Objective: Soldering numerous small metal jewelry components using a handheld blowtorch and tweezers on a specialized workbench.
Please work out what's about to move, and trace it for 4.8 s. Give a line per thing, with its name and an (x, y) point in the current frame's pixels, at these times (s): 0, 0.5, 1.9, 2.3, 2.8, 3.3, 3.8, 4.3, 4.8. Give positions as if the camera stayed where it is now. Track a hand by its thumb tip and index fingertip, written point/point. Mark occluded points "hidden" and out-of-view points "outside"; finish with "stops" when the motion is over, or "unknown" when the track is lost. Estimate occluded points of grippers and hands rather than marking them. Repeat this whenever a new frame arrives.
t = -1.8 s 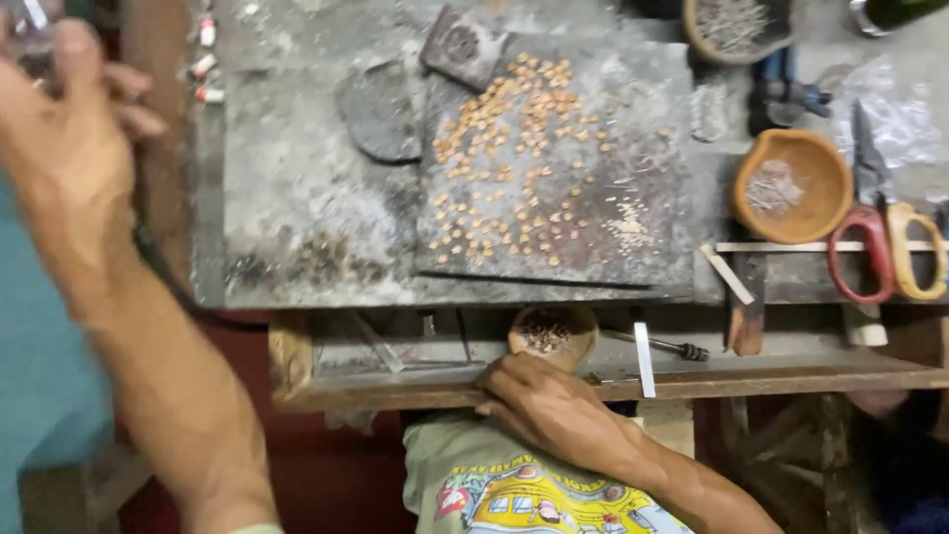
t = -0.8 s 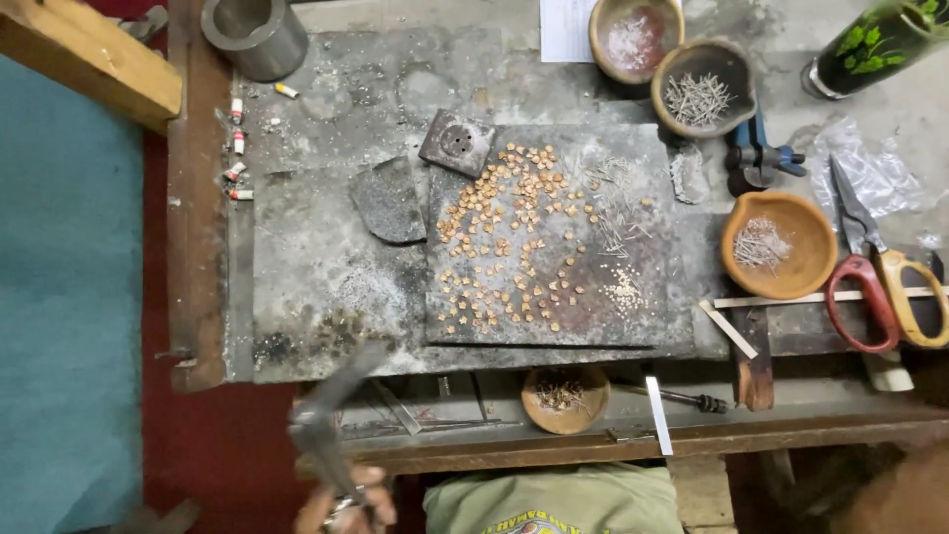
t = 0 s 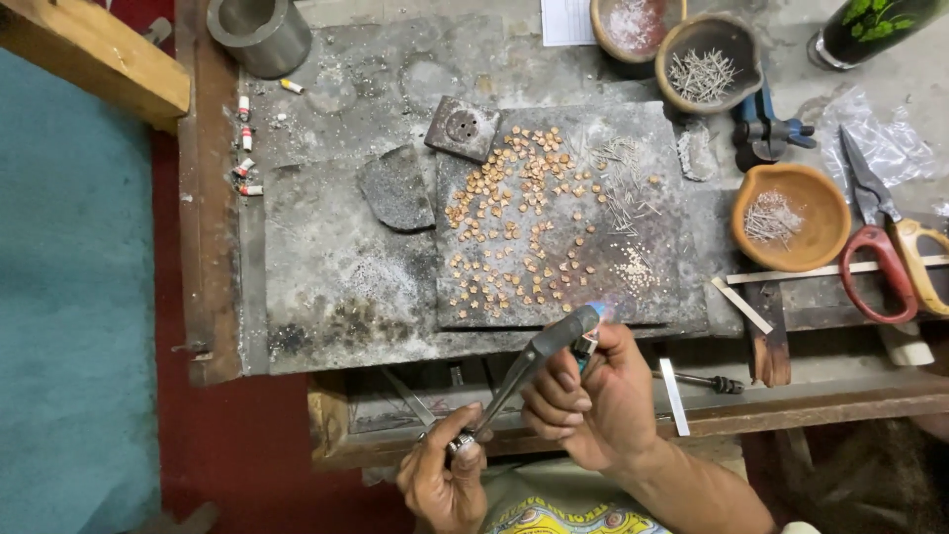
handheld metal blowtorch: (516, 377) (385, 342) (460, 278) (469, 294) (494, 314) (500, 320) (501, 320) (501, 319) (493, 322)
blue lighter: (584, 353) (456, 414) (451, 361) stops
long steel tweezers: (675, 396) (675, 396) hidden (818, 324) (765, 302) (745, 342) (764, 294) (771, 287) (768, 279)
left hand: (468, 447)/(472, 407) (376, 427)/(389, 395) (372, 338)/(370, 301) (376, 337)/(376, 307) (384, 343)/(384, 315) (386, 347)/(388, 317) (386, 347)/(397, 319) (394, 347)/(401, 319) (382, 341)/(393, 322)
right hand: (585, 328)/(579, 384) (455, 433)/(459, 400) unknown

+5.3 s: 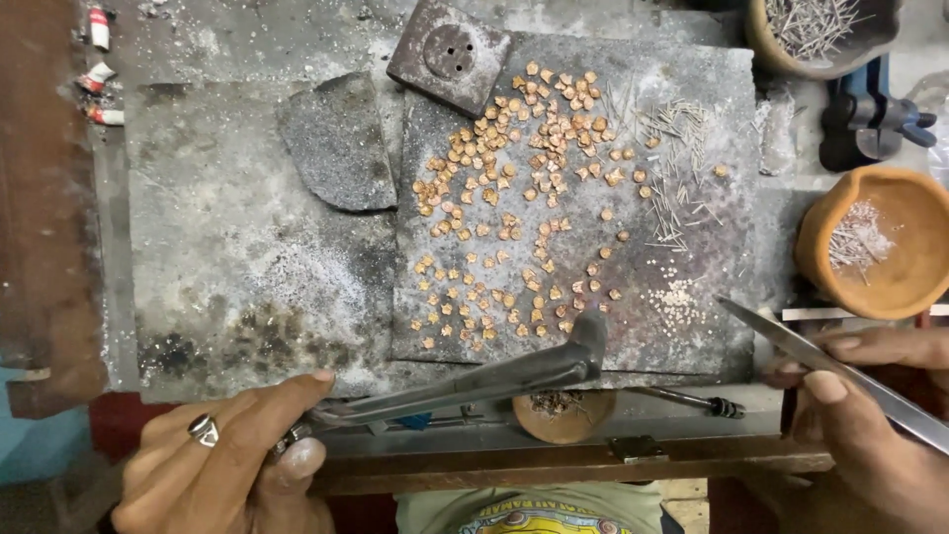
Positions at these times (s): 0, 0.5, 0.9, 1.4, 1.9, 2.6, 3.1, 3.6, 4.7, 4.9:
handheld metal blowtorch: (474, 386) (520, 407) (523, 398) (523, 394) (525, 391) (455, 378) (486, 391) (500, 394) (511, 385) (513, 384)
long steel tweezers: (838, 374) (812, 401) (798, 401) (794, 398) (791, 397) (784, 412) (763, 407) (736, 419) (743, 431) (744, 430)
left hand: (294, 437)/(321, 373) (358, 456)/(376, 386) (371, 435)/(387, 373) (371, 438)/(388, 370) (363, 428)/(385, 372) (251, 416)/(288, 364) (313, 422)/(348, 375) (322, 414)/(354, 373) (348, 424)/(368, 373) (349, 423)/(368, 370)
right hand: (815, 380)/(842, 356) (767, 384)/(796, 380) (754, 385)/(781, 374) (749, 381)/(778, 373) (748, 377)/(775, 373) (750, 397)/(781, 392) (725, 388)/(756, 388) (718, 428)/(741, 413) (711, 421)/(727, 409) (710, 424)/(729, 408)

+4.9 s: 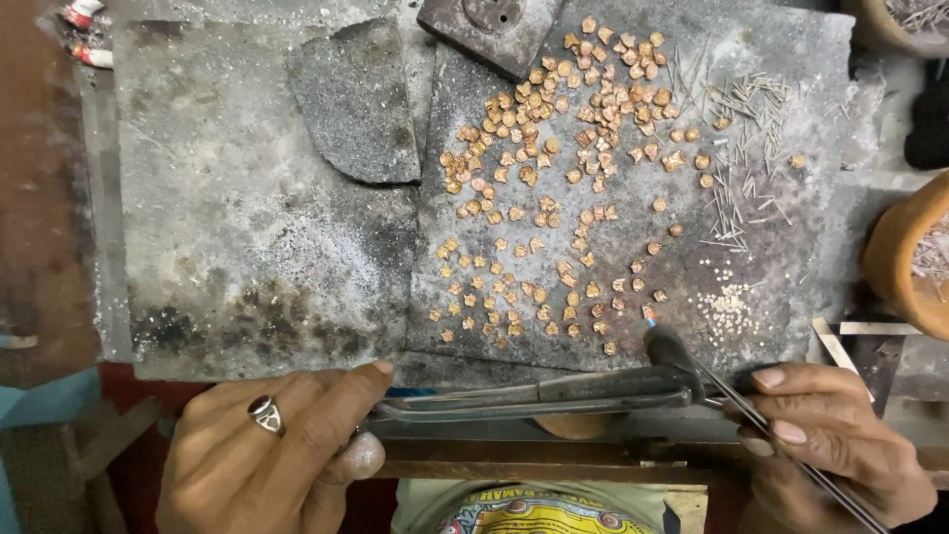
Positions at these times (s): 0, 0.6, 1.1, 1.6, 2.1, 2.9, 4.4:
handheld metal blowtorch: (549, 396) (548, 398) (551, 396) (544, 411) (468, 372) (526, 397) (573, 426)
long steel tweezers: (786, 448) (786, 449) (789, 449) (794, 448) (802, 455) (907, 347) (884, 431)
left hand: (362, 433)/(384, 369) (362, 436)/(386, 371) (366, 429)/(386, 373) (343, 435)/(375, 374) (207, 427)/(249, 344) (273, 422)/(343, 373) (371, 449)/(398, 380)
right hand: (745, 436)/(771, 423) (749, 437)/(772, 425) (749, 439)/(773, 426) (748, 441)/(773, 419) (754, 432)/(779, 425) (943, 345)/(940, 334) (871, 409)/(885, 426)

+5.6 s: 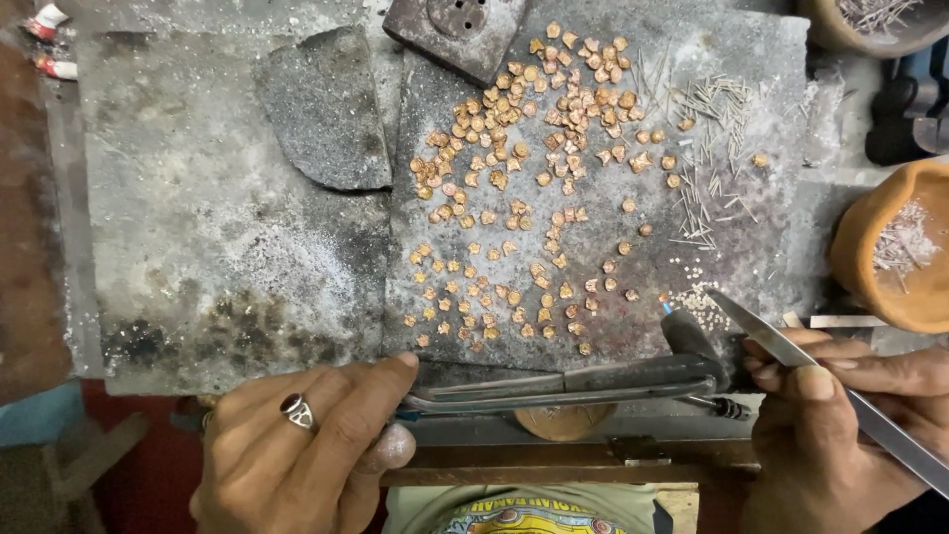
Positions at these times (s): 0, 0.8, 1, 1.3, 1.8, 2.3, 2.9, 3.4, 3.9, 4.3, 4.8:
handheld metal blowtorch: (571, 387) (567, 393) (567, 395) (541, 400) (461, 425) (470, 424) (473, 421) (466, 422) (467, 421) stops
long steel tweezers: (833, 389) (834, 394) (835, 391) (833, 414) (775, 430) (766, 426) (764, 421) stops
left hand: (390, 416)/(406, 358) (390, 435)/(403, 362) (390, 437)/(403, 366) (314, 434)/(347, 377) (227, 464)/(295, 395) (260, 468)/(314, 403) (268, 477)/(316, 398) (264, 477)/(313, 398) (265, 485)/(316, 397) (266, 483)/(318, 397) (272, 474)/(324, 397)
right hand: (820, 356)/(822, 373) (820, 358)/(817, 380) (821, 360)/(828, 379) (833, 417)/(839, 402) (744, 403)/(770, 410) (734, 388)/(773, 416) (727, 378)/(762, 421) (722, 379)/(758, 410) stops

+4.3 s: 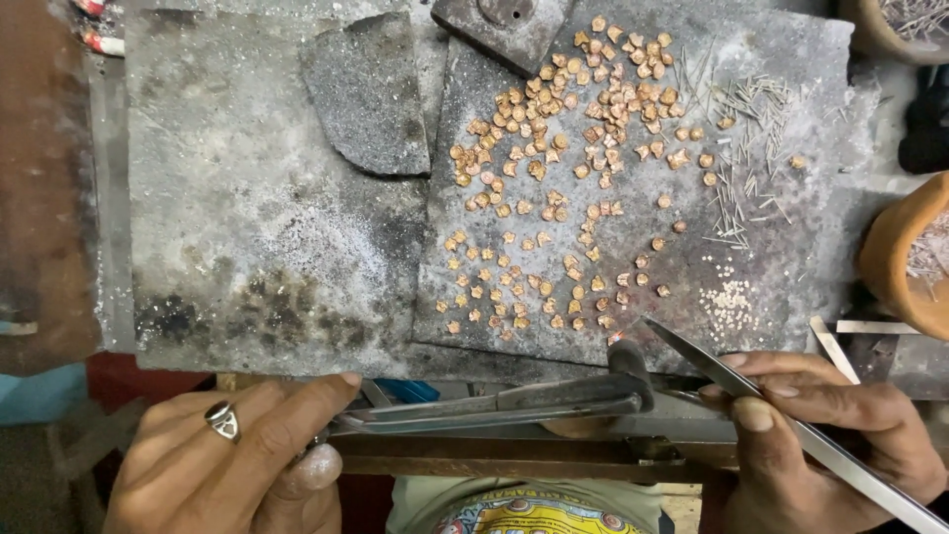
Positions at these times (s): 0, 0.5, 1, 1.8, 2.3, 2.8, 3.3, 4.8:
handheld metal blowtorch: (504, 406) (507, 404) (496, 404) (512, 343) (563, 360) (615, 365) (626, 351) (639, 336)
long steel tweezers: (783, 420) (784, 421) (788, 418) (913, 366) (909, 280) (911, 404) (911, 396) (884, 365)
left hand: (308, 459)/(352, 380) (316, 449)/(359, 379) (289, 423)/(335, 369) (308, 392)/(344, 332) (363, 408)/(396, 345) (424, 412)/(442, 345) (456, 412)/(466, 336) (474, 386)/(481, 320)
right hand: (746, 381)/(785, 407) (744, 385)/(782, 407) (748, 385)/(784, 408) (855, 368)/(898, 346) (875, 301)/(874, 270) (836, 353)/(885, 358) (838, 343)/(878, 344) (847, 343)/(888, 341)

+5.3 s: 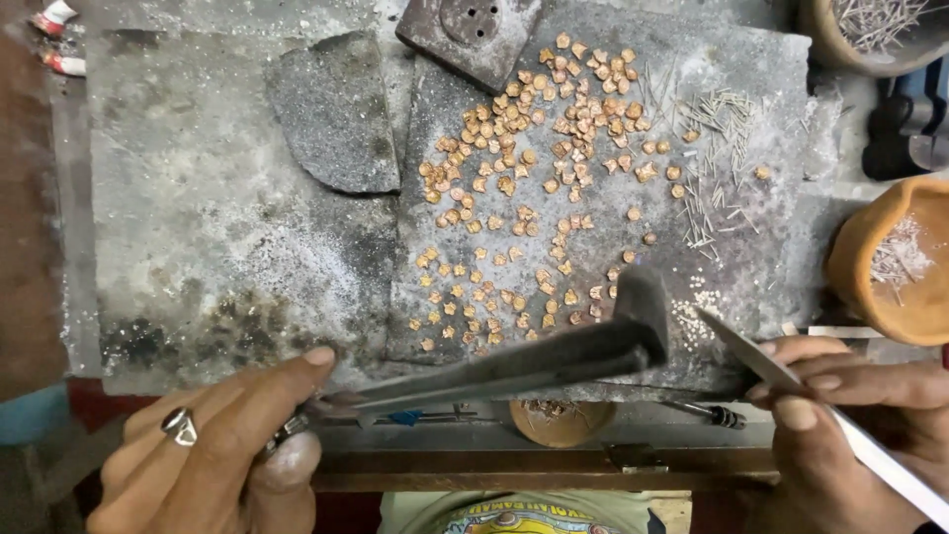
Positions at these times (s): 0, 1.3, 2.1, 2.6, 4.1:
handheld metal blowtorch: (512, 371) (527, 400) (534, 402) (543, 399) (548, 395)
long steel tweezers: (830, 415) (813, 411) (802, 418) stops
left hand: (282, 412)/(318, 355) (345, 446)/(365, 373) (358, 447)/(376, 373) (364, 442)/(381, 371) (367, 430)/(387, 367)
right hand: (798, 392)/(828, 389) (768, 378)/(794, 384) (764, 393)/(799, 401) (769, 402)/(799, 416) (756, 399)/(797, 407)

